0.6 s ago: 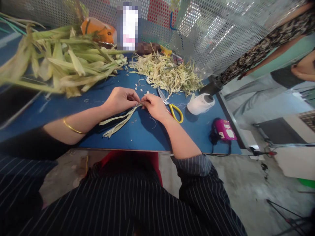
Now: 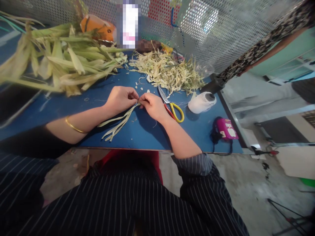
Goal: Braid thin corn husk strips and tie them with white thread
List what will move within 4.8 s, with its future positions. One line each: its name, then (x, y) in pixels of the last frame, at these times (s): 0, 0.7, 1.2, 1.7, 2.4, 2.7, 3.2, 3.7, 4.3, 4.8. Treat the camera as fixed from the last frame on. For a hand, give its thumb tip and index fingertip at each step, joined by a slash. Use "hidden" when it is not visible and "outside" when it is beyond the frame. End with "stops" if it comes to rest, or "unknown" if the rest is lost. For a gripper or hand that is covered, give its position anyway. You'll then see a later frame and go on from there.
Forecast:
bunch of thin corn husk strips: (129, 113) (128, 109) (128, 110) (126, 108) (129, 106) (128, 106) (128, 110) (130, 109) (128, 105) (122, 104)
left hand: (136, 101)/(139, 101) (137, 96)/(138, 97) (137, 96)/(136, 96) (137, 96)/(136, 96) (136, 96)/(132, 96) (135, 94)/(131, 95) (136, 94)/(132, 93) (138, 94)/(135, 94) (141, 99)/(140, 99) (137, 92)/(134, 94)
right hand: (141, 101)/(141, 105) (140, 99)/(139, 100) (144, 98)/(142, 99) (141, 97)/(140, 99) (148, 96)/(147, 97) (146, 96)/(146, 98) (141, 98)/(142, 101) (138, 101)/(140, 102) (148, 92)/(149, 94) (137, 105)/(138, 104)

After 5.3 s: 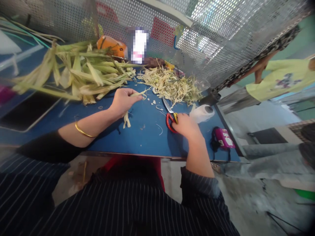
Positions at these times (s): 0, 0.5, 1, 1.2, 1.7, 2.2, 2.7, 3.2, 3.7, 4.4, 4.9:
bunch of thin corn husk strips: (129, 103) (130, 101) (131, 97) (131, 97) (132, 98) (132, 97) (128, 108) (133, 114) (137, 111) (163, 93) (146, 101)
scissors with red and yellow handles: (170, 114) (177, 116) (155, 124) (154, 121) (153, 121) (153, 122) (170, 121) (175, 120) stops
left hand: (143, 98)/(140, 99) (142, 98)/(139, 99) (139, 98)/(139, 98) (139, 97)/(140, 98) (140, 98)/(138, 100) (139, 98)/(137, 101) (144, 100)/(139, 101) (147, 105)/(147, 105) (145, 101)/(148, 101) (151, 111)/(154, 106) (147, 104)/(151, 108)
right hand: (175, 121)/(177, 118) (178, 124)/(178, 116) (169, 118)/(147, 127) (167, 117)/(148, 124) (166, 120)/(146, 123) (161, 119)/(145, 122) (168, 128)/(170, 121) (143, 107)/(145, 109) (172, 95)/(171, 88) (156, 100)/(155, 103) (160, 97)/(160, 101)

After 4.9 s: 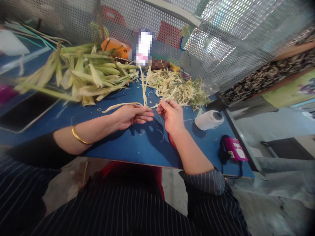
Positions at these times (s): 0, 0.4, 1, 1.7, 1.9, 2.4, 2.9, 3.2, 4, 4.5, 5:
bunch of thin corn husk strips: (146, 105) (142, 106) (144, 108) (148, 111) (148, 115) (146, 120) (140, 108) (138, 107) (149, 108) (145, 105) (150, 113)
left hand: (148, 108)/(151, 112) (145, 104)/(148, 106) (144, 105)/(150, 109) (151, 113)/(151, 116) (154, 119)/(153, 121) (154, 125)/(153, 128) (144, 110)/(145, 107) (143, 106)/(144, 106) (151, 109)/(151, 111) (143, 104)/(146, 104) (150, 114)/(150, 117)
right hand: (161, 101)/(161, 105) (146, 116)/(145, 119) (152, 108)/(154, 112) (152, 107)/(154, 108) (150, 109)/(154, 116) (145, 113)/(147, 116) (144, 119)/(142, 120) (140, 123)/(136, 120) (153, 105)/(154, 113) (153, 106)/(152, 109) (153, 108)/(153, 112)

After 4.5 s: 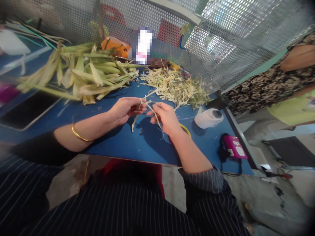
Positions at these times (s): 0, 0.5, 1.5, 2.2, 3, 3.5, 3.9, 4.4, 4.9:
bunch of thin corn husk strips: (145, 103) (150, 111) (147, 111) (145, 107) (147, 109) (147, 109) (148, 109) (144, 115) (149, 119)
left hand: (143, 103)/(146, 103) (150, 113)/(150, 115) (148, 112)/(149, 113) (144, 107)/(146, 108) (147, 107)/(148, 109) (147, 108)/(149, 111) (148, 109)/(148, 111) (146, 105)/(149, 113) (155, 112)/(154, 120)
right hand: (153, 104)/(152, 108) (153, 106)/(152, 110) (167, 97)/(161, 100) (156, 107)/(156, 110) (158, 110)/(157, 113) (153, 110)/(152, 114) (152, 111)/(151, 109) (148, 111)/(148, 109) (149, 111)/(151, 113)

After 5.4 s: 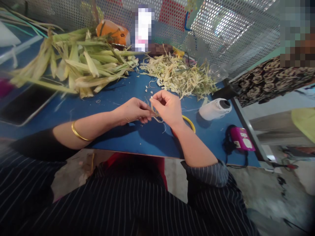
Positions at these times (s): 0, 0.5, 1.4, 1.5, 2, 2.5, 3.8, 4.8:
bunch of thin corn husk strips: (153, 114) (153, 120) (148, 100) (147, 99) (149, 103) (149, 100) (142, 94) (148, 100)
left hand: (156, 117)/(153, 119) (156, 120)/(152, 123) (152, 97)/(148, 102) (150, 95)/(148, 99) (151, 101)/(152, 106) (150, 99)/(152, 103) (142, 89)/(147, 91) (149, 96)/(153, 101)
right hand: (151, 100)/(154, 104) (149, 104)/(150, 106) (155, 96)/(156, 100) (151, 101)/(153, 107) (153, 96)/(151, 100) (158, 93)/(160, 96) (146, 105)/(148, 109) (159, 90)/(158, 98)

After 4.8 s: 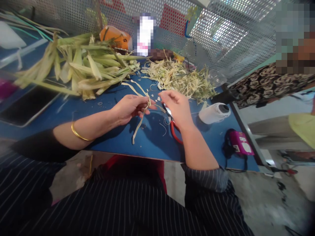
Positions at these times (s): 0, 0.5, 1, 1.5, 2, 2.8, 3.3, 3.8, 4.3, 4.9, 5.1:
bunch of thin corn husk strips: (149, 103) (153, 111) (152, 112) (148, 114) (151, 113) (147, 96) (147, 98) (146, 98) (148, 97) (146, 98) (145, 98)
left hand: (150, 100)/(154, 104) (155, 108)/(158, 114) (157, 113)/(157, 117) (159, 120)/(158, 123) (156, 109)/(159, 116) (149, 101)/(154, 97) (150, 101)/(153, 96) (150, 100)/(153, 96) (149, 100)/(153, 95) (148, 98)/(151, 99) (151, 100)/(151, 101)
right hand: (159, 94)/(159, 102) (155, 100)/(157, 104) (156, 97)/(159, 103) (149, 107)/(152, 108) (156, 100)/(151, 101) (157, 98)/(158, 106) (146, 108)/(147, 114) (146, 110)/(149, 116) (155, 100)/(154, 99) (151, 105)/(151, 112) (157, 99)/(155, 100)

